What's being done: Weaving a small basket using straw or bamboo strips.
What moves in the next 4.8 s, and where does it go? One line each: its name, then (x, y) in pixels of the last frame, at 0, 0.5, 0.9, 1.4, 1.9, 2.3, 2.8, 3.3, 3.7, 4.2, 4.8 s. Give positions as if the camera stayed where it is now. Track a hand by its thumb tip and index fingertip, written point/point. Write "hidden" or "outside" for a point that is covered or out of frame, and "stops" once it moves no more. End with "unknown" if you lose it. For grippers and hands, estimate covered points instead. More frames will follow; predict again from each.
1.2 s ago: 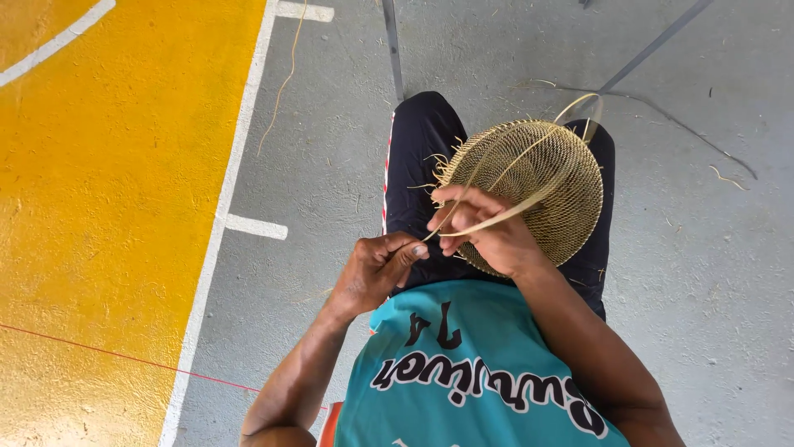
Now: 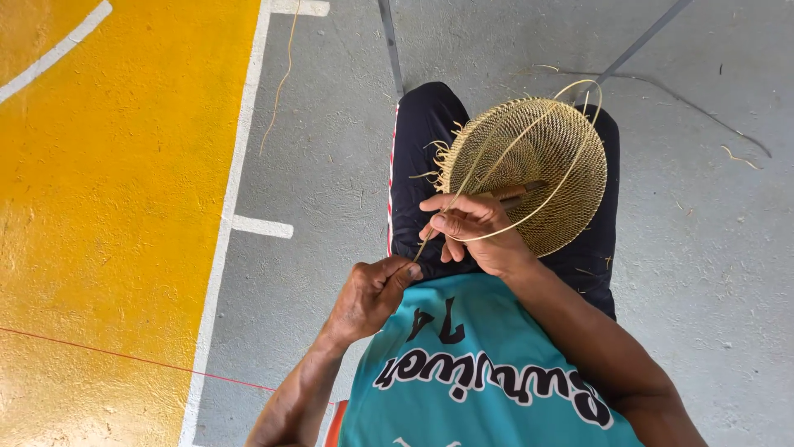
small woven basket: (526, 176) (526, 176) (526, 176) (526, 176) (526, 176) (526, 176) (513, 189) (500, 194) (491, 224) (490, 217) (487, 212)
long thin bamboo strip: (581, 143) (578, 148) (587, 136) (604, 163) (607, 137) (600, 142) (702, 116) (675, 131) (690, 201) (640, 56) (511, 56)
left hand: (414, 272)/(417, 281) (411, 274)/(416, 286) (411, 277)/(417, 291) (410, 281)/(416, 296) (410, 288)/(413, 304) (426, 256)/(415, 233) (506, 121)/(509, 106) (504, 117)/(512, 105) (502, 157)/(506, 145) (499, 146)/(508, 137) (487, 137)/(510, 120)
right hand: (439, 220)/(425, 209) (440, 221)/(425, 207) (447, 214)/(431, 197) (452, 206)/(438, 198) (465, 185)/(451, 171) (467, 185)/(454, 173) (552, 168)/(545, 153) (555, 138)/(560, 124) (542, 174)/(549, 156) (538, 152)/(537, 151) (507, 150)/(517, 143)

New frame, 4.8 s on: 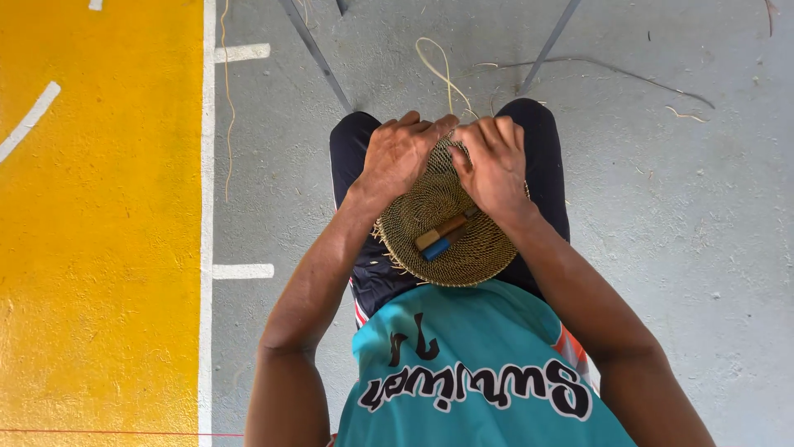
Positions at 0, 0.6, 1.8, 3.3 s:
small woven basket: (448, 214) (444, 211) (456, 230) (447, 248)
long thin bamboo strip: (434, 56) (460, 49) (456, 69) (540, 217)
left hand: (431, 139)/(449, 119) (424, 143)/(423, 134) (431, 161)/(436, 151) (432, 194)/(434, 175)
right hand: (454, 148)/(460, 140) (440, 203)/(454, 190) (458, 211)/(448, 208) (465, 160)/(465, 151)

